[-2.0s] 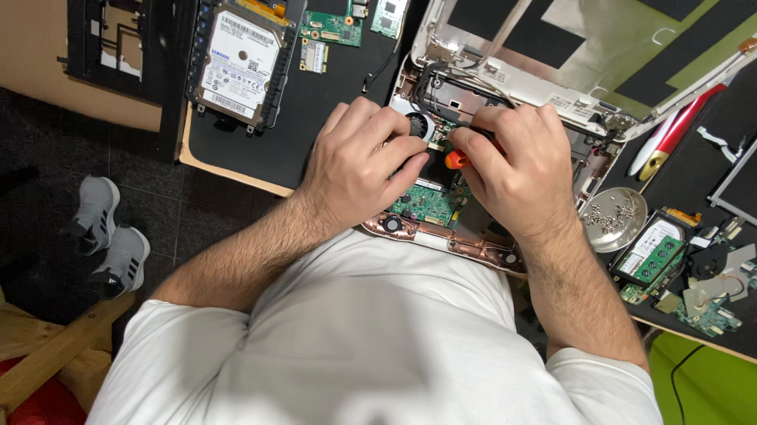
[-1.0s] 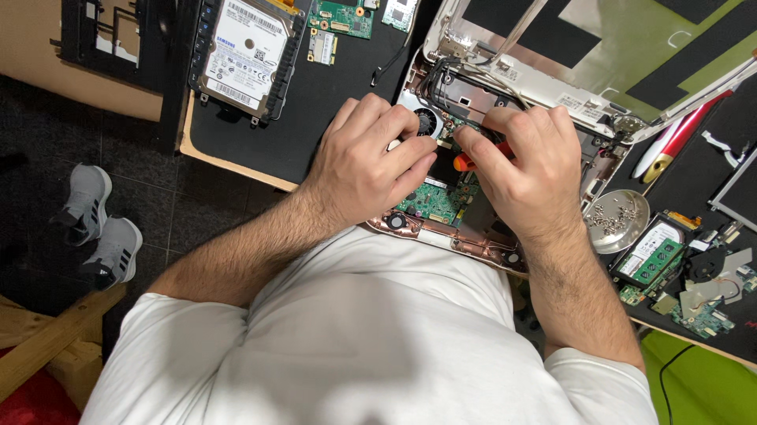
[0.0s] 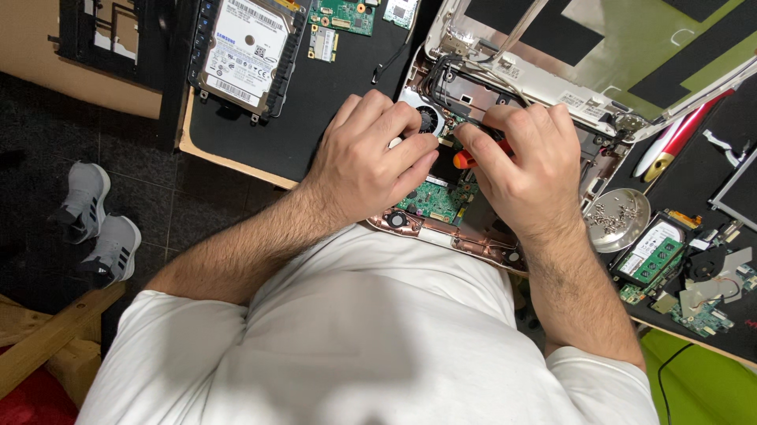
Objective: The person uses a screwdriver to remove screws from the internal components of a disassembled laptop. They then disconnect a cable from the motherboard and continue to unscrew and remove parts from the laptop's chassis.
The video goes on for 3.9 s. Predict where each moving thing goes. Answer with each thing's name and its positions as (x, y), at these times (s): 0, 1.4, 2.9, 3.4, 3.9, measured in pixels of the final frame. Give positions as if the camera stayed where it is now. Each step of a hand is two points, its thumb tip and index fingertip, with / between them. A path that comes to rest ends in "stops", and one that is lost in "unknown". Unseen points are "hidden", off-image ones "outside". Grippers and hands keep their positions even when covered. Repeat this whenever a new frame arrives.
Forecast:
orange-red screwdriver: (468, 157) (490, 149) (517, 116) (514, 121) (523, 124)
black cable with white connector: (448, 113) (459, 109) (458, 112) (459, 115) (466, 122)
left hand: (436, 141)/(425, 144) (436, 148)/(437, 136) (451, 186)/(440, 137) stops
right hand: (473, 124)/(465, 127) (484, 128)/(477, 127) (489, 115)/(551, 105) (481, 118)/(547, 108) (488, 120)/(556, 109)

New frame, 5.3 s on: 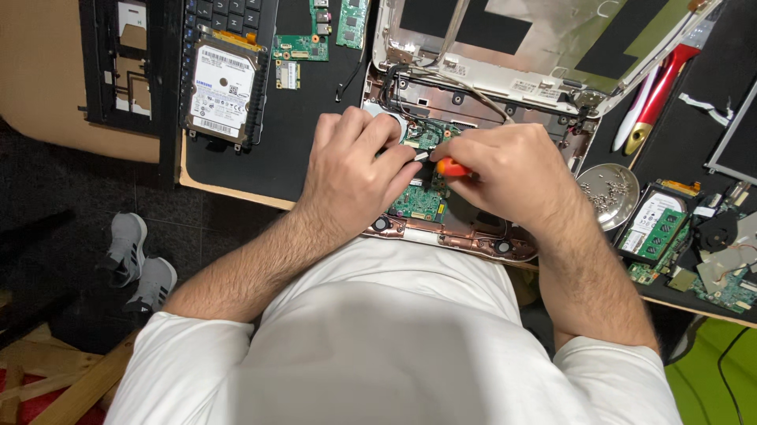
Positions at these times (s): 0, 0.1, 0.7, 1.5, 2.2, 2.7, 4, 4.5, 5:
orange-red screwdriver: (453, 168) (451, 170) (470, 157) (461, 177) (449, 181) (446, 190) (459, 197) (461, 194) (465, 190)
black cable with white connector: (426, 126) (425, 127) (404, 115) (414, 123) (413, 125) (413, 128) (419, 134) stops
left hand: (421, 159)/(404, 156) (417, 153)/(405, 156) (421, 160)/(415, 158) (424, 158)/(426, 159) (413, 165)/(404, 160) (416, 159)/(414, 154) (378, 84)/(369, 98) (385, 93)/(385, 102) (386, 86)/(375, 97)
right hand: (453, 168)/(446, 162) (447, 166)/(446, 162) (459, 162)/(457, 155) (432, 162)/(435, 157) (428, 182)/(431, 156) (429, 196)/(432, 163) (434, 162)/(436, 164) (438, 164)/(434, 162) (442, 167)/(434, 162)

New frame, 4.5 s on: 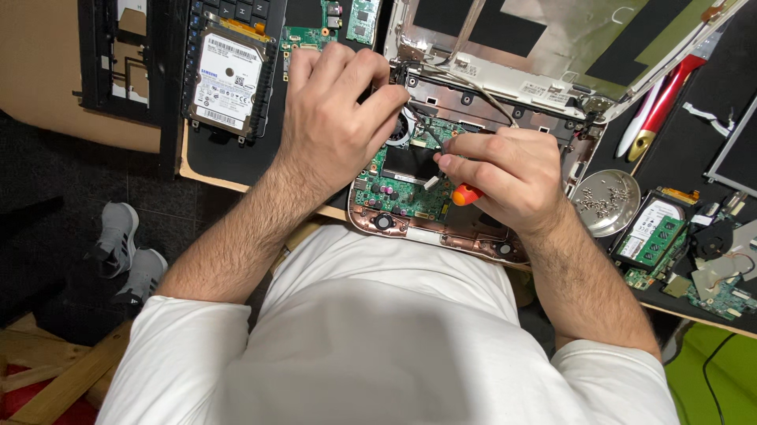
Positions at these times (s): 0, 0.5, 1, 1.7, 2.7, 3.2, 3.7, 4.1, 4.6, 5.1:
orange-red screwdriver: (468, 195) (472, 191) (474, 191) (476, 188) (477, 188) (477, 190) (477, 190) (475, 190) (459, 190) (447, 190)
left hand: (395, 90)/(395, 99) (396, 82)/(385, 94) (384, 75)/(384, 91) (392, 81)/(387, 94) (392, 74)/(395, 79) (389, 75)/(395, 90) (400, 69)/(399, 96) (398, 74)/(398, 83) (389, 77)/(389, 81) (419, 179)/(401, 167)
right hand: (446, 163)/(442, 161) (451, 167)/(442, 161) (450, 165)/(446, 163) (460, 176)/(448, 159) (465, 184)/(449, 161) (467, 186)/(450, 162) (463, 181)/(450, 161) (465, 184)/(447, 162) (439, 167)/(440, 168) (432, 177)/(438, 172)

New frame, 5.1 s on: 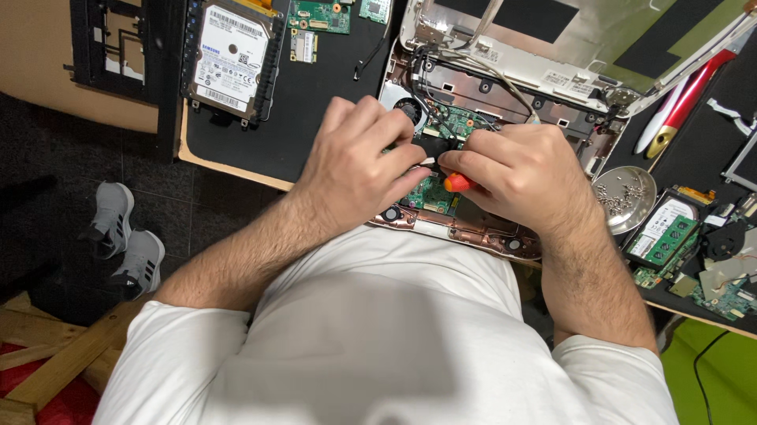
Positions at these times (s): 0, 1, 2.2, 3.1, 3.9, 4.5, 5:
orange-red screwdriver: (460, 182) (452, 168) (448, 164) (446, 159) (444, 157) (467, 153) (461, 154)
black cable with white connector: (439, 118) (436, 110) (432, 105) (434, 104) (434, 101) stops
left hand: (431, 169)/(413, 156) (431, 126)/(419, 134) (421, 124)/(421, 132) (421, 123)/(411, 128) (418, 121)/(406, 138) (411, 68)/(391, 72) (406, 59)/(400, 66)
right hand: (446, 167)/(451, 162) (441, 150)/(449, 143) (438, 153)/(449, 139) (433, 143)/(444, 135) (442, 140)/(443, 135) (458, 118)/(457, 112) (456, 119)/(448, 114)

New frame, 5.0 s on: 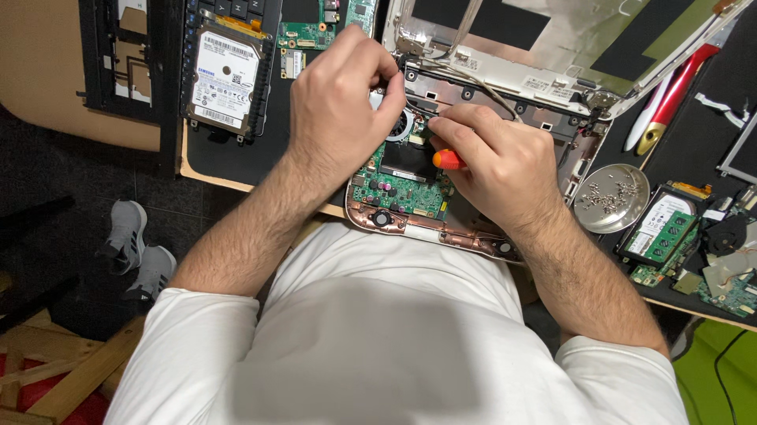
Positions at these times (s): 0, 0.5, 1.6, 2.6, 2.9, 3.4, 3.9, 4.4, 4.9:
left hand: (391, 72)/(385, 78) (395, 68)/(381, 20) (387, 101)/(388, 95) (375, 106)/(386, 99) (382, 95)/(388, 95) (385, 125)/(397, 101) (392, 122)/(400, 99) (386, 113)/(395, 99) (386, 115)/(395, 101)

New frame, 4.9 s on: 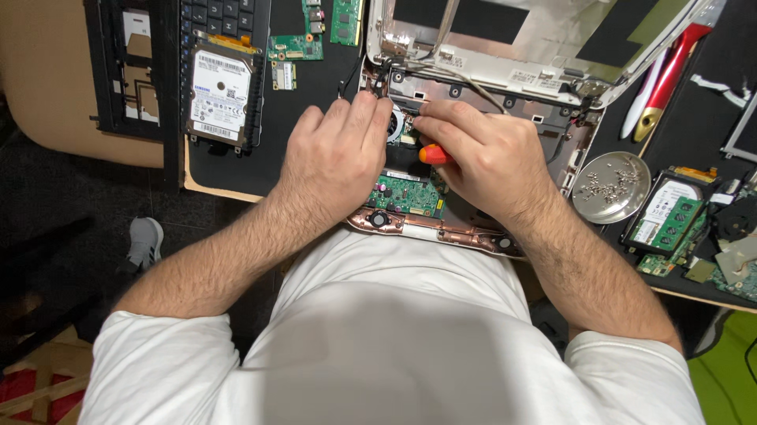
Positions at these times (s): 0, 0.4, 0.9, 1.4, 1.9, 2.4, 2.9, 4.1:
orange-red screwdriver: (436, 155) (438, 152) (453, 133) (432, 129) (427, 119) (437, 125) stops
left hand: (372, 118)/(381, 104) (380, 115)/(383, 97) (383, 130)/(380, 103) (384, 123)/(376, 104) (385, 124)/(382, 104) (369, 71)/(359, 60) (381, 71)/(366, 5) (378, 69)/(367, 4)
right hand: (435, 131)/(416, 124) (417, 136)/(419, 126) (438, 133)/(450, 120) (423, 130)/(415, 121) (427, 116)/(416, 110) (432, 123)/(431, 115) (430, 126)/(428, 115) (430, 128)/(427, 121)

